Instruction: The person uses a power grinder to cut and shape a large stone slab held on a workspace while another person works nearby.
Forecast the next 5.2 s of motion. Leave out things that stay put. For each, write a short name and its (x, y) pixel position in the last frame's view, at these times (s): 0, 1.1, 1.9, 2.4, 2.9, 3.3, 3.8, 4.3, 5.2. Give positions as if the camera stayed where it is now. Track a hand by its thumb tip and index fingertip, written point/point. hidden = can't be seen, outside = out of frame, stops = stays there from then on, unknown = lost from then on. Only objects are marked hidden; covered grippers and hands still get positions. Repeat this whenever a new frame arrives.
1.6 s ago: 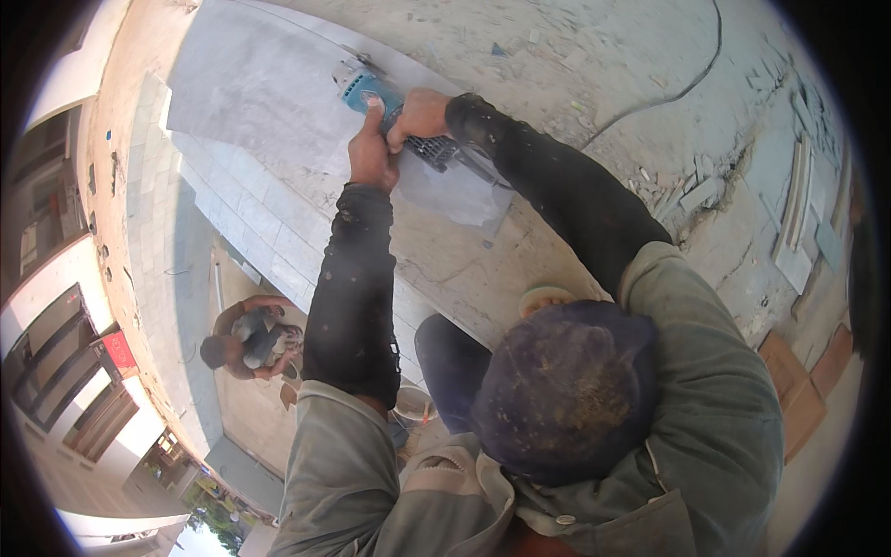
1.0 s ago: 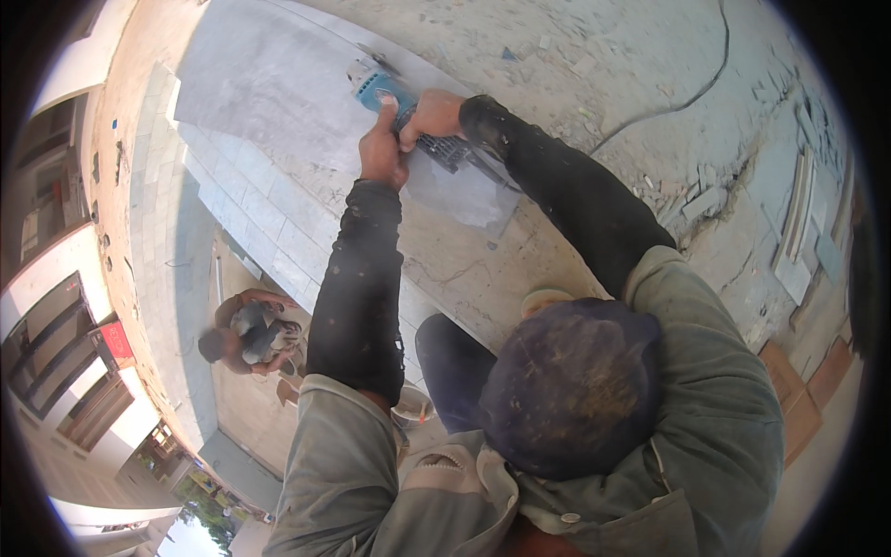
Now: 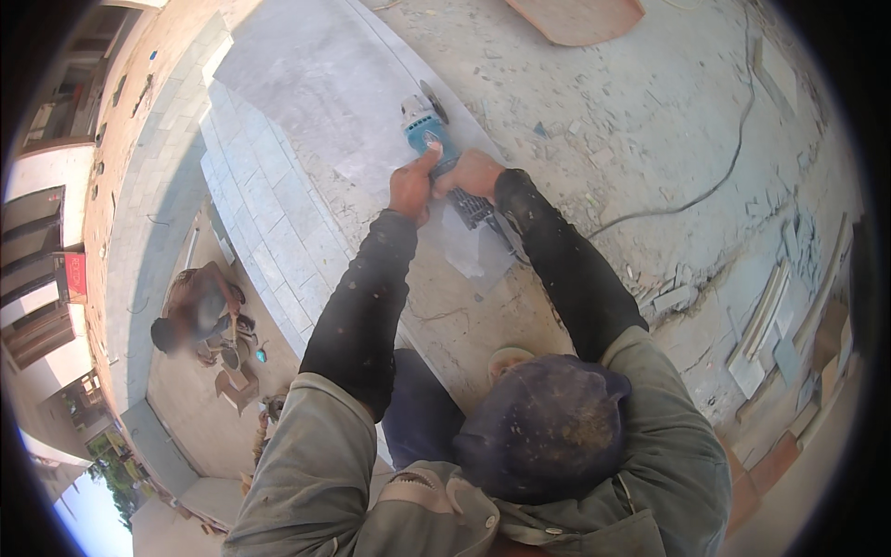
blue angle grinder: (437, 150) (439, 153) (440, 157) (442, 162) (442, 164) (447, 171) (450, 173) (456, 181) (454, 183)
left hand: (434, 148)/(443, 155) (437, 151)/(448, 162) (439, 160)/(449, 168) (442, 166)/(452, 173) (443, 167)/(453, 174) (446, 174)/(454, 182) (449, 176)/(459, 183) (455, 184)/(464, 192) (456, 187)/(463, 193)
right hand: (437, 194)/(453, 189) (440, 200)/(453, 195) (443, 210)/(459, 203) (445, 217)/(464, 208) (445, 217)/(463, 208) (450, 224)/(467, 215) (452, 226)/(469, 216) (458, 234)/(478, 224) (458, 237)/(477, 226)

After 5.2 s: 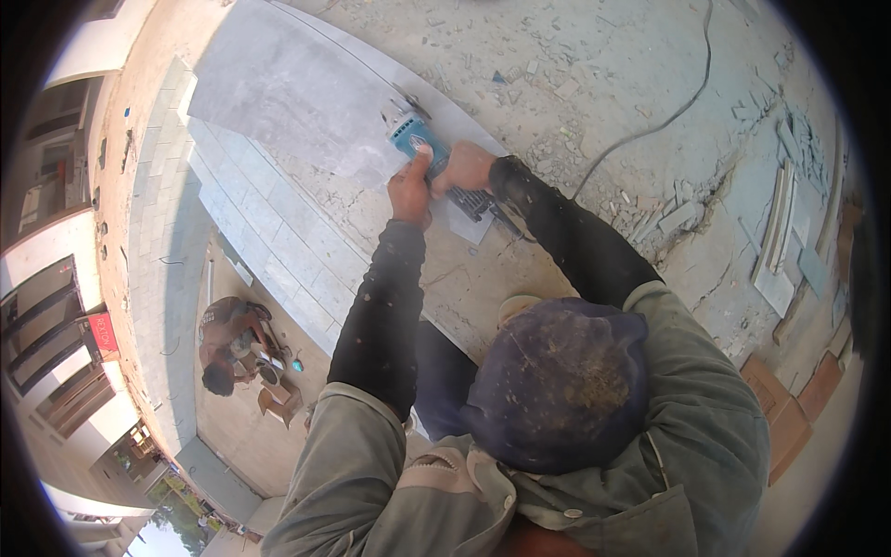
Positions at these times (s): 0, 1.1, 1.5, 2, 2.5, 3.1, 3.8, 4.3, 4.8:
blue angle grinder: (422, 146) (433, 157) (430, 153) (436, 160) (446, 171) (445, 168) (444, 167) (446, 172) (452, 180)
left hand: (424, 149)/(434, 154) (435, 163)/(444, 169) (434, 157)/(443, 161) (437, 165)/(449, 169) (446, 176)/(458, 181) (447, 175)/(455, 180) (444, 170)/(453, 179) (448, 180)/(455, 188) (457, 188)/(462, 192)
right hand: (437, 195)/(456, 183) (448, 211)/(469, 195) (447, 204)/(464, 190) (452, 213)/(472, 197) (461, 224)/(482, 208) (461, 224)/(480, 207) (460, 217)/(477, 200) (464, 226)/(484, 209) (471, 235)/(490, 217)

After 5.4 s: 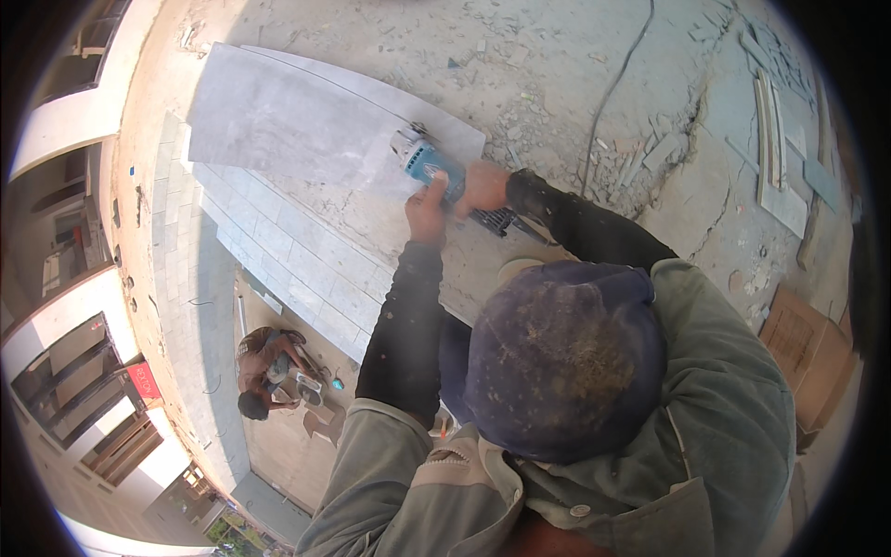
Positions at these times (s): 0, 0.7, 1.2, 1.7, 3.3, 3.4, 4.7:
blue angle grinder: (434, 170) (424, 163) (426, 162) (435, 169) (439, 170) (438, 170) (454, 183)
left hand: (440, 175)/(448, 179) (426, 167)/(437, 179) (428, 165)/(439, 179) (441, 174)/(451, 181) (443, 176)/(456, 184) (444, 176)/(456, 184) (457, 187)/(466, 193)
right hand: (460, 219)/(478, 197) (451, 211)/(467, 193) (452, 211)/(469, 192) (462, 218)/(477, 198) (464, 219)/(479, 200) (464, 219)/(479, 200) (478, 233)/(492, 212)

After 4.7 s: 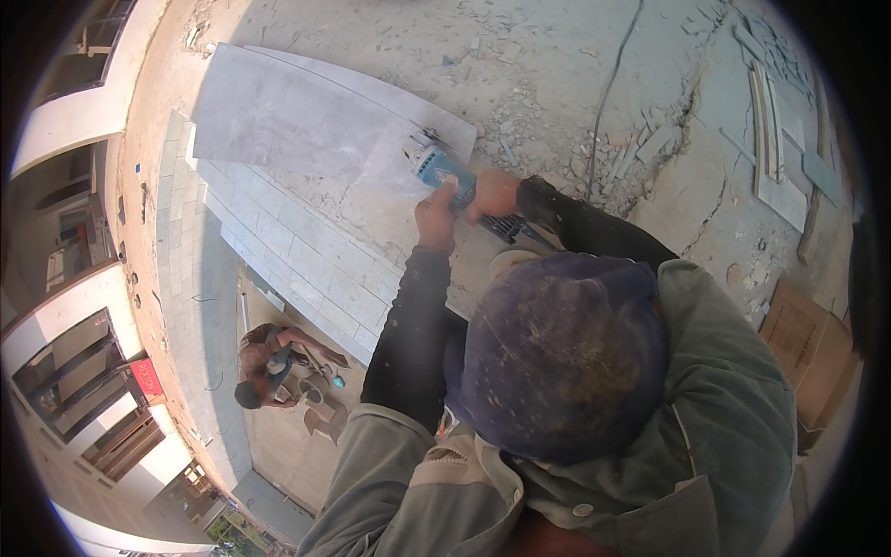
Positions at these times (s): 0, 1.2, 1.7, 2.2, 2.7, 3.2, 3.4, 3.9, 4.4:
blue angle grinder: (447, 175) (453, 181) (461, 187) (459, 183) (451, 176) (464, 187) (470, 191) (460, 185) (459, 185)
left hand: (449, 179)/(459, 186) (454, 184)/(466, 189) (464, 191)/(472, 195) (461, 187)/(471, 194) (453, 181)/(461, 186) (467, 192)/(475, 195) (473, 194)/(481, 197) (460, 188)/(469, 193) (462, 187)/(469, 191)
right hand: (471, 225)/(486, 205) (477, 228)/(492, 209) (484, 235)/(500, 217) (479, 232)/(493, 215) (473, 227)/(487, 208) (489, 236)/(502, 218) (492, 238)/(507, 221) (481, 233)/(497, 214) (482, 233)/(496, 214)

